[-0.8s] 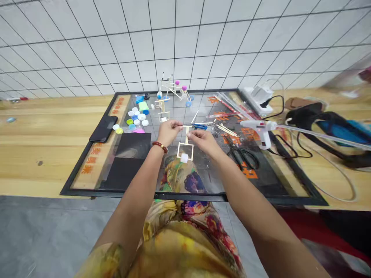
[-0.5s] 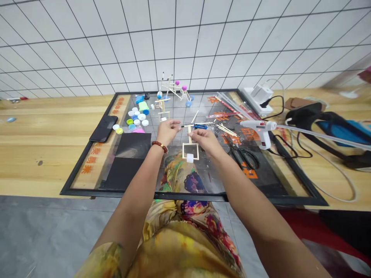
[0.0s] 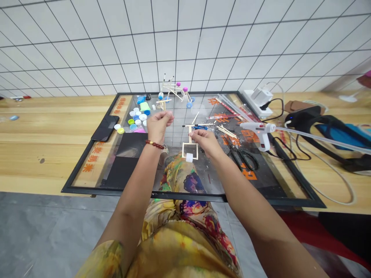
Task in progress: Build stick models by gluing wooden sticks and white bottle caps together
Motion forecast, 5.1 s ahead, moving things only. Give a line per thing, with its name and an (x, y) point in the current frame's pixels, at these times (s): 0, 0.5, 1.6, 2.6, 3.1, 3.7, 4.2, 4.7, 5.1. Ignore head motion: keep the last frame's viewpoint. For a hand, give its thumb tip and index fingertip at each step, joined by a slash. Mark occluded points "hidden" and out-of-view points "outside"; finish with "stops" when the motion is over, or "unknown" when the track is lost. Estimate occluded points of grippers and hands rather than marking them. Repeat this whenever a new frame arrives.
wooden stick frame with white cap: (190, 144) (190, 138) (194, 138) (188, 134) (188, 133) (191, 132) (189, 131) (184, 126) (176, 123)
left hand: (174, 110)/(171, 114) (99, 117)/(98, 104) (198, 137)/(195, 140) (192, 131)/(189, 134) (192, 132)/(189, 134) (184, 125)/(188, 133) (185, 129)/(187, 134) (180, 127)/(184, 131) (173, 122)/(176, 126)
right hand: (187, 133)/(191, 137) (193, 128)/(195, 132) (195, 128)/(195, 131) (193, 129)/(193, 132) (191, 134)/(193, 134) (195, 130)/(197, 133) (196, 126)/(195, 131) (184, 143)/(181, 141) (205, 156)/(203, 159)

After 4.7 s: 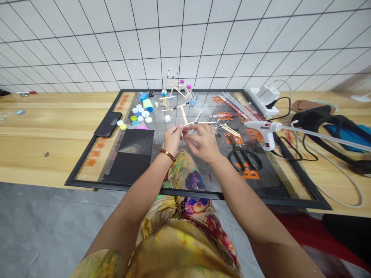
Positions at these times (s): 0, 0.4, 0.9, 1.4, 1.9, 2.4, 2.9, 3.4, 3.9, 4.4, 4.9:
wooden stick frame with white cap: (186, 124) (178, 120) (182, 126) (178, 135) (182, 129) (188, 126) (183, 127) (183, 135) (179, 129) (188, 125) (181, 141)
left hand: (182, 125)/(186, 128) (175, 119)/(178, 123) (180, 124)/(181, 129) (177, 134)/(174, 136) (180, 126)/(181, 132) (178, 122)/(180, 125) (187, 124)/(187, 121) (187, 126)/(189, 126) (173, 121)/(175, 115) (162, 124)/(159, 112) (170, 125)/(171, 113)
right hand: (186, 140)/(183, 138) (208, 153)/(205, 156) unknown

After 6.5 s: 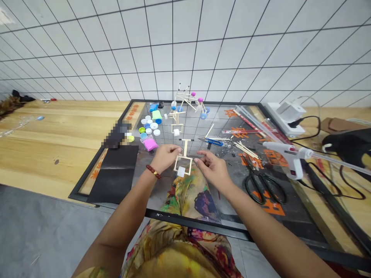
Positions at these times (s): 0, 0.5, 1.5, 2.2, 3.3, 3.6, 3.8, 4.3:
wooden stick frame with white cap: (184, 158) (184, 161) (192, 151) (187, 150) (165, 155) (161, 157) stops
left hand: (180, 149)/(182, 151) (180, 157)/(177, 160) (196, 166)/(194, 145) (193, 158)/(187, 141) (172, 162)/(164, 147) (242, 189)/(226, 164) (239, 151)/(233, 149) (234, 127)/(240, 120)
right hand: (195, 159)/(195, 154) (201, 157)/(199, 155) (194, 162)/(191, 162) (199, 158)/(197, 155) (199, 159)/(198, 160) (248, 140)/(235, 156) (240, 152)/(225, 155) (318, 101)/(264, 103)

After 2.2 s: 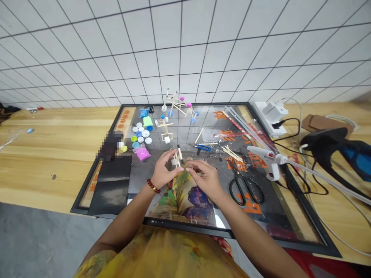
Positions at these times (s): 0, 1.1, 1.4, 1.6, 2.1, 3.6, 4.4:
wooden stick frame with white cap: (178, 159) (158, 164) (155, 167) stops
left hand: (183, 168)/(177, 151) (164, 172)/(157, 158) (221, 203)/(211, 175) (220, 166)/(217, 161) (215, 146)/(223, 134) (251, 213)/(260, 187) (223, 231)/(211, 216)
right hand: (189, 168)/(186, 165) (188, 170)/(187, 170) (226, 158)/(217, 171) (219, 170)/(208, 170) (286, 123)/(241, 123) unknown

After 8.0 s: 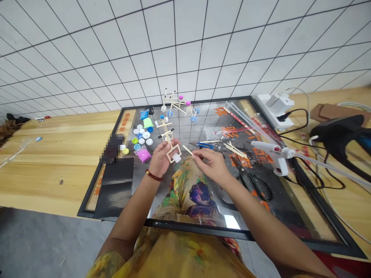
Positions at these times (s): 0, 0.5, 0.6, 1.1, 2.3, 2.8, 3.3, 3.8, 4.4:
wooden stick: (189, 151) (185, 156) (186, 155) (192, 154) (187, 152) (182, 111) (184, 104) (184, 106) (181, 111)
left hand: (172, 145)/(172, 144) (178, 152)/(175, 150) (178, 152)/(176, 150) (179, 155)/(177, 153) (175, 154)/(175, 158) (174, 153)/(175, 155) (175, 153)/(177, 155) stops
right hand: (194, 156)/(190, 156) (191, 158)/(187, 156) (192, 157)/(188, 155) (191, 155)/(191, 148) (194, 153)/(193, 152) (192, 116)/(190, 114) (191, 106)/(197, 101) (193, 106)/(202, 106) (192, 114)/(198, 111)

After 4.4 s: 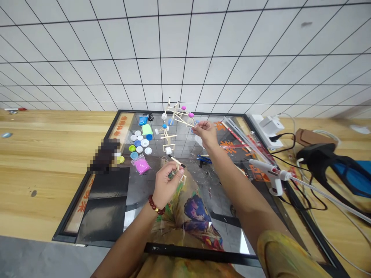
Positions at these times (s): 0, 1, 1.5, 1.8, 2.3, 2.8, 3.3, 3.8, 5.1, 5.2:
wooden stick frame with white cap: (179, 168) (173, 165) (169, 165) (170, 166) (171, 167) (172, 167) (172, 167) (172, 167) (170, 163) (169, 162)
wooden stick: (184, 122) (187, 173) stops
wooden stick: (209, 155) (209, 155) (209, 145) (188, 121) (183, 117) (184, 117) (184, 115) (184, 114) (187, 135) (190, 153)
left hand: (183, 170)/(183, 173) (177, 165)/(177, 160) (173, 161)/(172, 157) (173, 162)/(173, 159) (175, 162)/(175, 160) (175, 163)/(175, 161) (174, 162)/(175, 161) (174, 162)/(174, 161) (173, 161)/(174, 157) (173, 162)/(174, 157)
right hand: (195, 126)/(201, 124) (203, 175)/(201, 176) (214, 148)/(211, 147) (196, 123)/(195, 122) (187, 119)/(189, 118) (190, 117)/(197, 117) (191, 116)/(199, 119) (193, 115)/(200, 120) (197, 130)/(197, 133) (199, 149)/(198, 151)

